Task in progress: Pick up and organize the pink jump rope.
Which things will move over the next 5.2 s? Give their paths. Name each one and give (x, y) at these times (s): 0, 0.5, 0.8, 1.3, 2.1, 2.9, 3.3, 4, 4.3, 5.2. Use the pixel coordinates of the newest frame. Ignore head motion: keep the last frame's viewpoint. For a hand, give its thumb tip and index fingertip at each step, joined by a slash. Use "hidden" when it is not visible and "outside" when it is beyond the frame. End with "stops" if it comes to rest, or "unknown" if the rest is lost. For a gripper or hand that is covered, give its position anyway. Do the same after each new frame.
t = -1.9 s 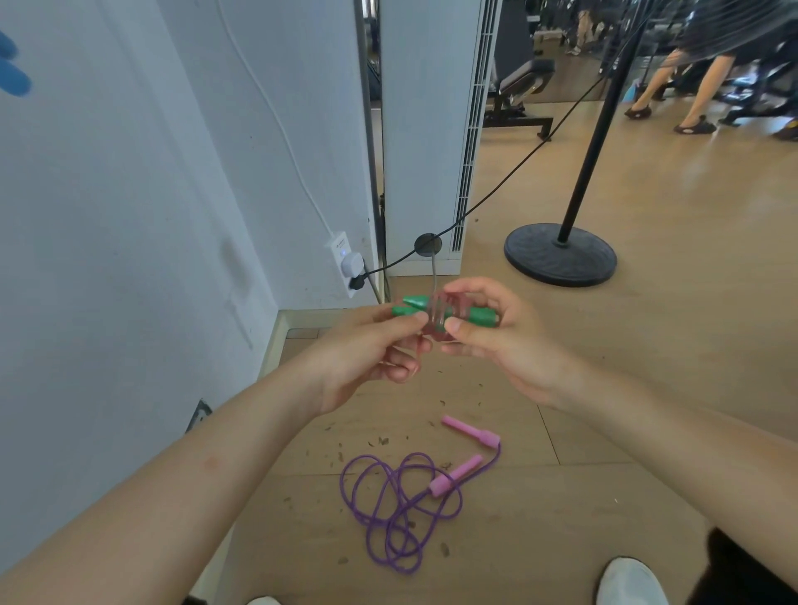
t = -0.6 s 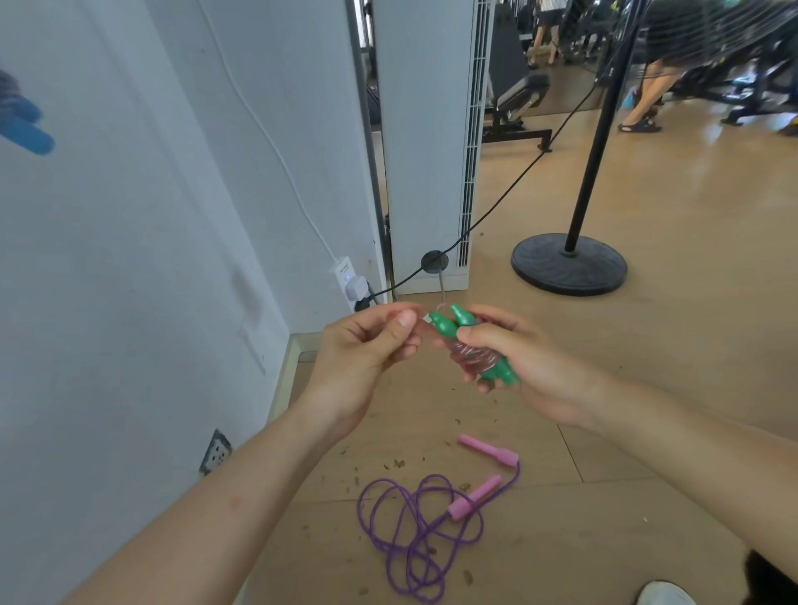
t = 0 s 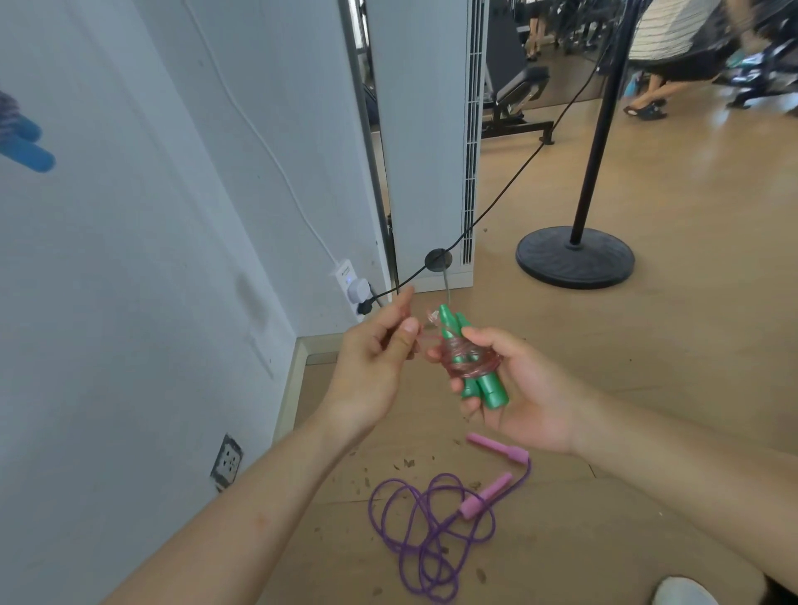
red jump rope with green handles: (469, 357) (466, 365) (465, 373) (456, 367) (467, 393) (456, 379) (452, 379) (447, 378) (436, 381) (268, 383)
left hand: (409, 321)/(407, 286) (420, 337)/(428, 319) (410, 352)/(424, 324) (413, 346)/(412, 327) (426, 358)/(430, 360) (406, 335)/(410, 343) (406, 334)/(410, 339) (395, 326)/(402, 331) (409, 324)/(416, 324) (235, 276)/(244, 267)
right hand: (456, 337)/(425, 339) (449, 349)/(425, 337) (445, 358)/(431, 347) (439, 359)/(434, 345) (440, 371)/(434, 379) (437, 389)/(430, 366) (442, 398)/(435, 370) (439, 390)/(433, 375) (436, 357)/(432, 357) (248, 302)/(239, 310)

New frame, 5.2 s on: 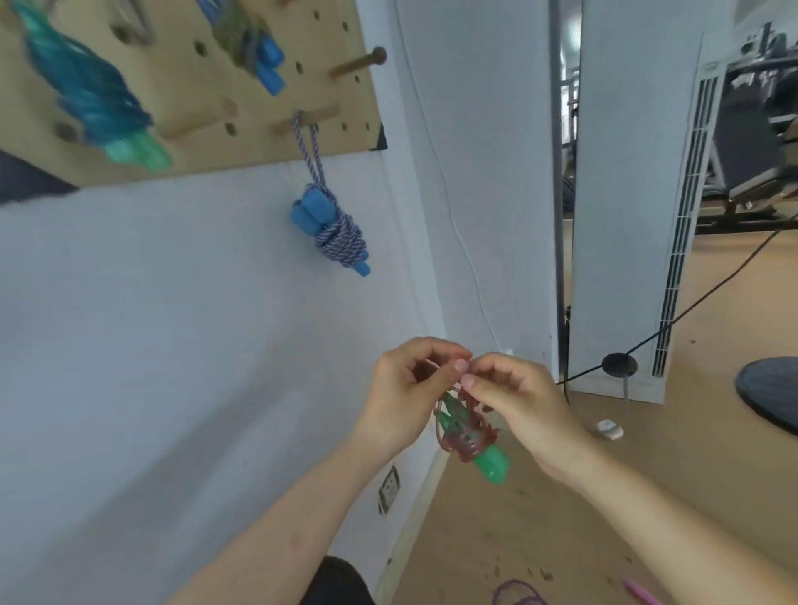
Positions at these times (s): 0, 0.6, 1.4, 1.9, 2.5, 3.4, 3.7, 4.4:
red jump rope with green handles: (469, 434) (356, 250) (258, 159) (225, 220) (211, 210) hidden hidden hidden
purple jump rope with pink handles: (580, 595) (580, 595) (580, 595) (580, 595) (580, 595) (580, 595) (580, 595) (615, 546)
left hand: (460, 364)/(466, 360) (310, 207)/(311, 210) (172, 77)/(179, 66) (189, 121)/(193, 121) (329, 317)/(321, 315) outside outside outside
right hand: (464, 381)/(459, 385) (333, 160)/(323, 166) (247, 85)/(242, 84) (253, 156)/(249, 151) (377, 301)/(370, 287) outside outside outside

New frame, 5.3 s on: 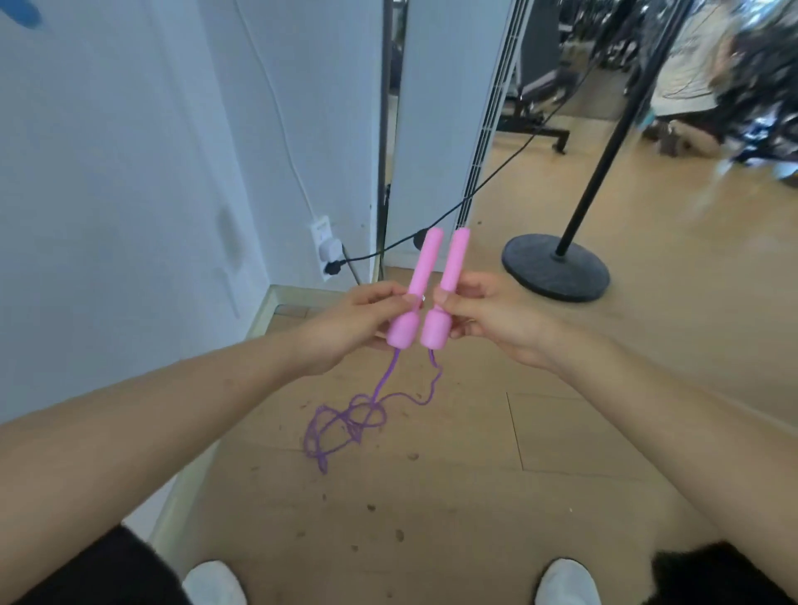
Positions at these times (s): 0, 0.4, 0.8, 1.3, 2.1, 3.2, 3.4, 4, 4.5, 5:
purple jump rope with pink handles: (416, 332) (410, 349) (419, 349) (425, 366) (491, 265) (457, 320) (440, 353) (396, 399) (418, 371) (469, 324)
left hand: (417, 298)/(422, 307) (423, 322)/(434, 322) (434, 374)/(437, 349) (415, 384)/(430, 341) (382, 292)/(390, 293) (391, 367)/(378, 375) (398, 366)/(386, 376) (390, 349)/(389, 350) (378, 360)/(395, 360) (401, 403)/(414, 395)
right hand: (434, 296)/(428, 296) (425, 318)/(423, 311) (471, 313)/(469, 289) (453, 393)/(459, 374) (483, 285)/(461, 291) (458, 364)/(481, 351) (437, 408)/(476, 388) (416, 422)/(408, 373) (430, 401)/(420, 358) (470, 351)/(474, 330)

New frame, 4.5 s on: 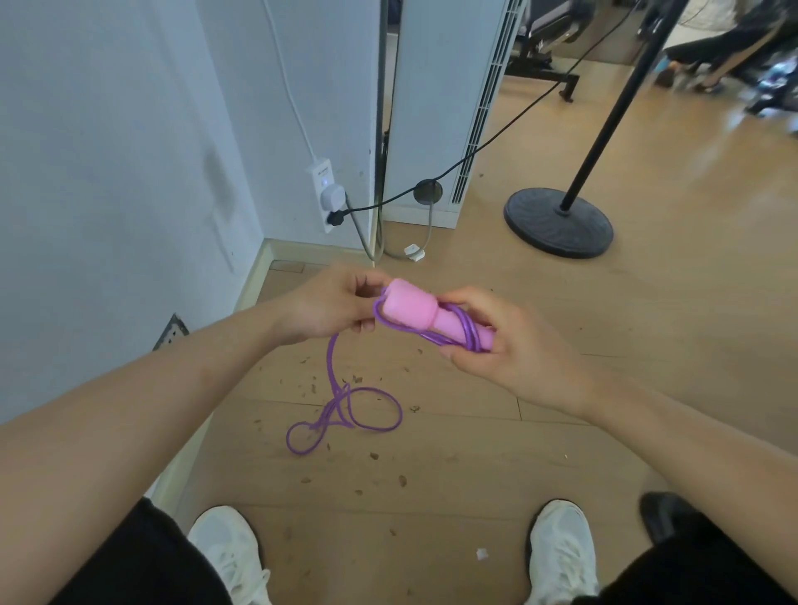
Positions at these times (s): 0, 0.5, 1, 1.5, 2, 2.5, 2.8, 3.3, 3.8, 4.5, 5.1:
purple jump rope with pink handles: (431, 318) (485, 269) (459, 338) (434, 356) (488, 272) (503, 275) (464, 341) (432, 370) (473, 327) (510, 277) (414, 370)
left hand: (386, 309)/(404, 309) (411, 352)/(425, 345) (438, 335)/(434, 346) (422, 300)/(420, 296) (418, 317)/(421, 321) (422, 364)/(426, 360) (431, 323)/(422, 327) (415, 305)/(417, 292) (373, 284)/(382, 272) (410, 357)/(420, 354) (402, 306)/(406, 296)
right hand: (444, 349)/(434, 304) (484, 298)/(489, 277) (480, 362)/(463, 333) (457, 396)/(433, 316) (489, 300)/(486, 266) (509, 298)/(515, 260) (486, 364)/(463, 334) (452, 384)/(418, 306) (487, 359)/(469, 292) (506, 297)/(523, 261) (435, 395)/(414, 328)

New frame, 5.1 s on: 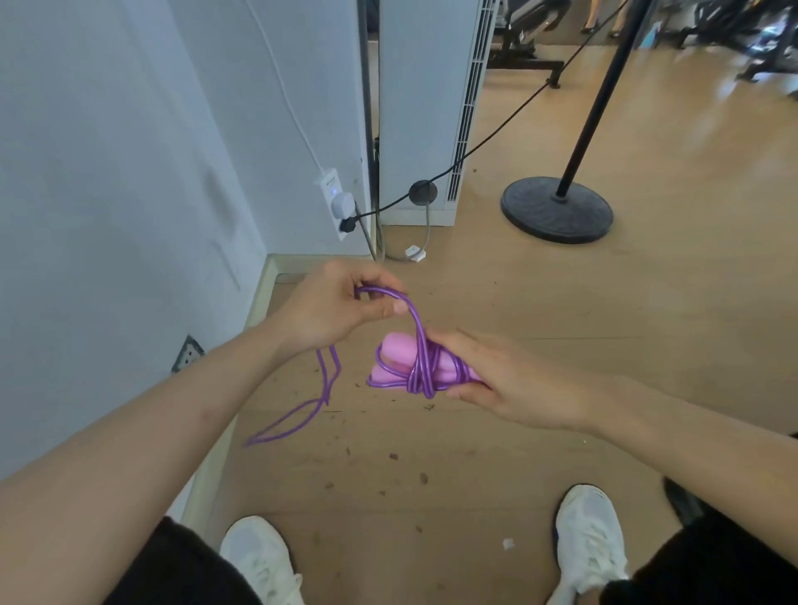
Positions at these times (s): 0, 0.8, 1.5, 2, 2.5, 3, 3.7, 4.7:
purple jump rope with pink handles: (421, 367) (467, 285) (470, 297) (432, 370) (443, 357) (442, 346) (401, 291) (434, 366)
left hand: (404, 306)/(407, 296) (368, 302)/(376, 289) (417, 342)/(426, 342) (442, 320)/(434, 318) (412, 309)/(420, 296) (451, 394)/(469, 306) (421, 297)/(422, 288) (419, 397)/(449, 330)
right hand: (444, 389)/(417, 326) (482, 313)/(476, 260) (479, 318)/(471, 279) (422, 345)/(438, 359) (439, 325)/(442, 347) (441, 312)/(438, 344) (444, 318)/(419, 300) (478, 291)/(472, 285)

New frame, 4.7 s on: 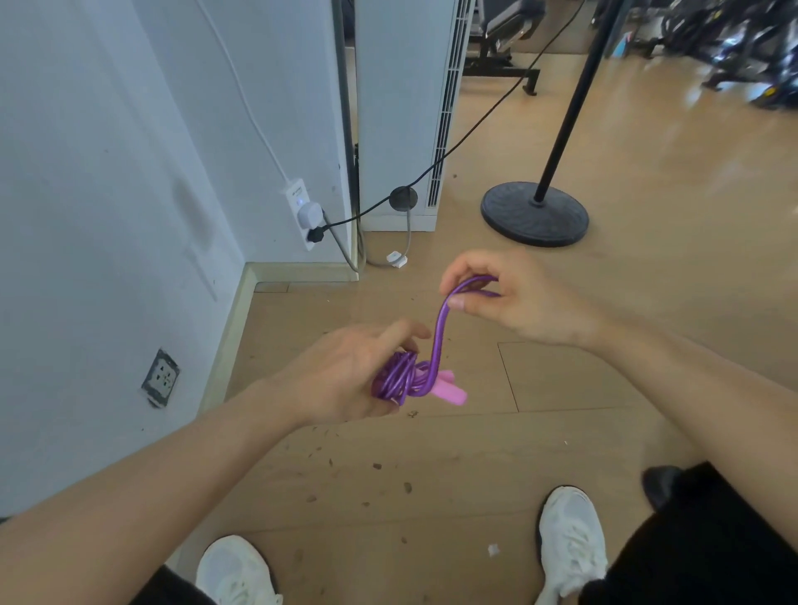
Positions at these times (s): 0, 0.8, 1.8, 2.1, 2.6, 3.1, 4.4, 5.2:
purple jump rope with pink handles: (409, 377) (397, 343) (353, 290) (379, 324) (398, 354) (408, 310) (420, 299) (411, 315)
left hand: (396, 409)/(424, 339) (405, 379)/(408, 314) (357, 277)/(355, 285) (398, 325)/(387, 302) (417, 361)/(405, 331) (398, 298)/(413, 306) (381, 298)/(373, 294) (360, 271)/(366, 268)
right hand: (451, 301)/(444, 295) (476, 285)/(463, 277) (445, 303)/(444, 310) (428, 298)/(420, 302) (394, 382)/(397, 344) (398, 336)/(412, 294) (412, 338)/(422, 279) (394, 353)/(395, 289)

